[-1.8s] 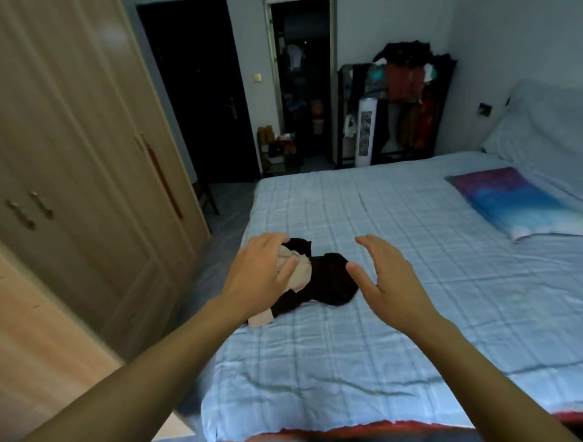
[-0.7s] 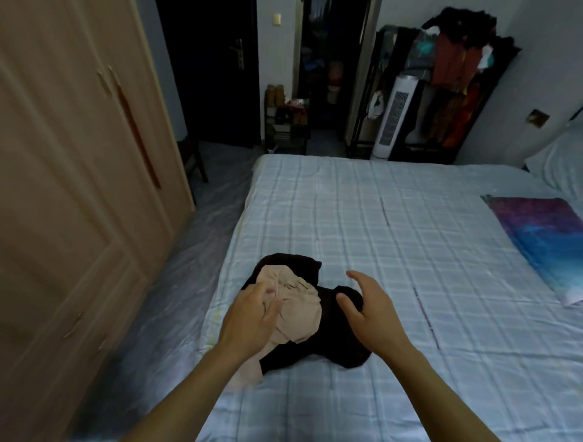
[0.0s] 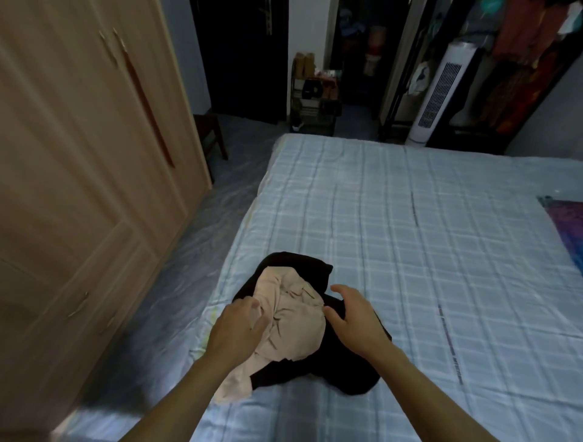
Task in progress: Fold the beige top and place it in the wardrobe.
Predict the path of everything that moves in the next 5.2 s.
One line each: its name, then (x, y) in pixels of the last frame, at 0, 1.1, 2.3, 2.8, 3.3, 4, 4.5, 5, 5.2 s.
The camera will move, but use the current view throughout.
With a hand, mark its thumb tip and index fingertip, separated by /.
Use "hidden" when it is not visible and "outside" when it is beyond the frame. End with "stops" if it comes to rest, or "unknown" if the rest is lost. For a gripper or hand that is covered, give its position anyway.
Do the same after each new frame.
beige long-sleeved top: (287, 316) (284, 308) (306, 319) (315, 335) (346, 293) (296, 317) (313, 332) (369, 353) (367, 356)
left hand: (266, 309)/(259, 309) (263, 318)/(260, 322) (296, 313)/(288, 276) (301, 287)/(294, 280) (321, 144)/(318, 140) (340, 175)/(341, 172) (310, 210)/(314, 210) (342, 306)/(343, 309) (345, 311)/(319, 307)
right hand: (325, 305)/(332, 286) (306, 310)/(311, 312) (344, 275)/(339, 277) (370, 262)/(359, 262) (474, 160)/(456, 156) (335, 281)/(347, 246) (412, 220)/(406, 216) (454, 205)/(447, 207) (475, 207)/(468, 208)

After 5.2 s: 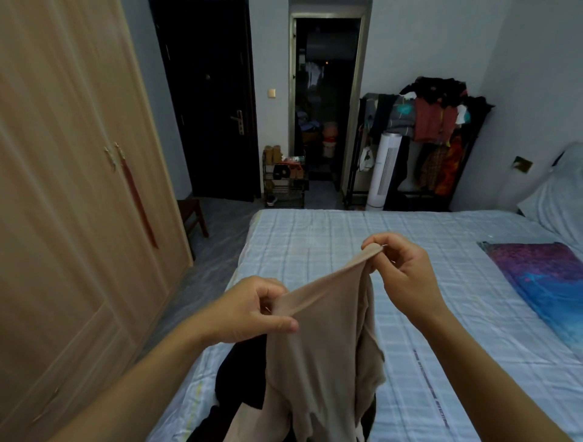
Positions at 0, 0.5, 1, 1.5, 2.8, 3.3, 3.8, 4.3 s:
beige long-sleeved top: (323, 365) (303, 337) (322, 363) (374, 381) outside (574, 407) (529, 379) (468, 280)
left hand: (299, 325)/(283, 325) (252, 254)/(251, 256) (285, 245)/(287, 237) (298, 267)/(312, 268) (460, 371)/(458, 377) (520, 366)/(485, 362) (472, 296)/(462, 305) (424, 209)/(418, 216)
right hand: (369, 249)/(362, 250) (380, 248)/(373, 257) (378, 307)/(388, 287) (459, 283)/(449, 285) outside outside outside (532, 222)/(528, 225)

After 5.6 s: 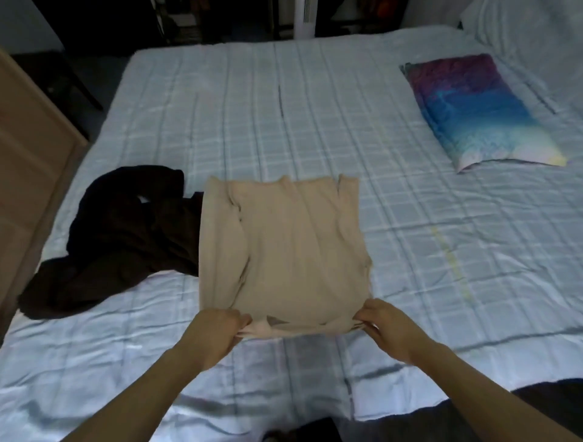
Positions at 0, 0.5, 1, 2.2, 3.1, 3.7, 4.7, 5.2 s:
beige long-sleeved top: (290, 257) (291, 287) (300, 284) (294, 233) (298, 260) (292, 262) (274, 160) (214, 167)
left hand: (230, 356)/(235, 342) (254, 378)/(259, 364) (289, 279)/(283, 264) (229, 177)/(230, 176) (283, 255)/(277, 242) (267, 367)/(272, 344) (177, 101)/(168, 127) outside
right hand: (357, 322)/(351, 324) (352, 362)/(345, 357) (324, 270)/(326, 252) (352, 172)/(354, 171) (321, 253)/(322, 235) (333, 360)/(333, 340) (368, 95)/(362, 110) outside

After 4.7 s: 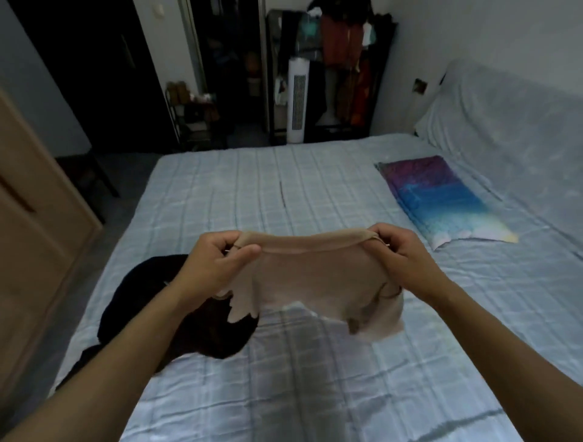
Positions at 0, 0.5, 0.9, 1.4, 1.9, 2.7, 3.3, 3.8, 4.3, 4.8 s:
beige long-sleeved top: (314, 278) (280, 282) (256, 251) (255, 266) (285, 286) (293, 281) (285, 296) (310, 236) (302, 263) (311, 270)
left hand: (260, 247)/(253, 260) (235, 153)/(229, 163) (251, 151)/(243, 157) (246, 165)/(271, 148) (260, 200)/(256, 168) (279, 199)/(265, 188) (272, 198)/(262, 193) (252, 163)/(263, 139) (270, 189)/(282, 171) (276, 188)/(267, 191)
right hand: (363, 239)/(361, 248) (331, 160)/(339, 165) (267, 150)/(268, 166) (253, 155)/(254, 150) (275, 181)/(263, 178) (310, 167)/(299, 160) (317, 274)/(313, 268) (364, 177)/(372, 189) (369, 246)/(378, 247) (366, 229)/(369, 228)

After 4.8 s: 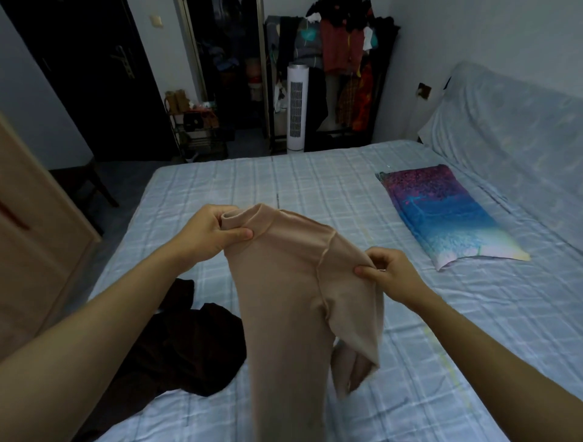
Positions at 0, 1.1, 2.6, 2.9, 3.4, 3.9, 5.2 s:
beige long-sleeved top: (296, 314) (306, 362) (302, 402) (302, 402) (302, 402) (306, 404) (307, 401)
left hand: (250, 232)/(242, 233) (265, 414)/(257, 416) (289, 329)/(283, 313) (287, 329)/(280, 313) (287, 332)/(279, 316) (311, 335)/(309, 327) (327, 333)/(328, 331)
right hand: (356, 271)/(359, 272) (349, 414)/(348, 415) (300, 344)/(305, 322) (305, 343)/(312, 323) (298, 347)/(309, 322) (351, 337)/(358, 336) (374, 333)/(381, 331)

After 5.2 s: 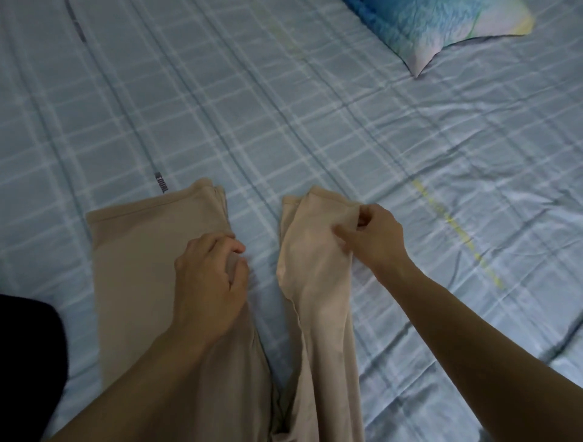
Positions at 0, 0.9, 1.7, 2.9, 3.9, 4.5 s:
beige long-sleeved top: (241, 374) (261, 396) (256, 408) (214, 373) (219, 391) (219, 391)
left hand: (241, 259)/(244, 253) (352, 195)/(356, 186) (369, 308)/(357, 265) (130, 254)/(137, 244) (170, 261)/(146, 223) (218, 348)/(209, 301)
right hand: (338, 223)/(349, 213) (403, 207)/(405, 210) (417, 232)/(422, 229) (189, 267)/(195, 235) (161, 330)/(177, 274) outside/(215, 394)

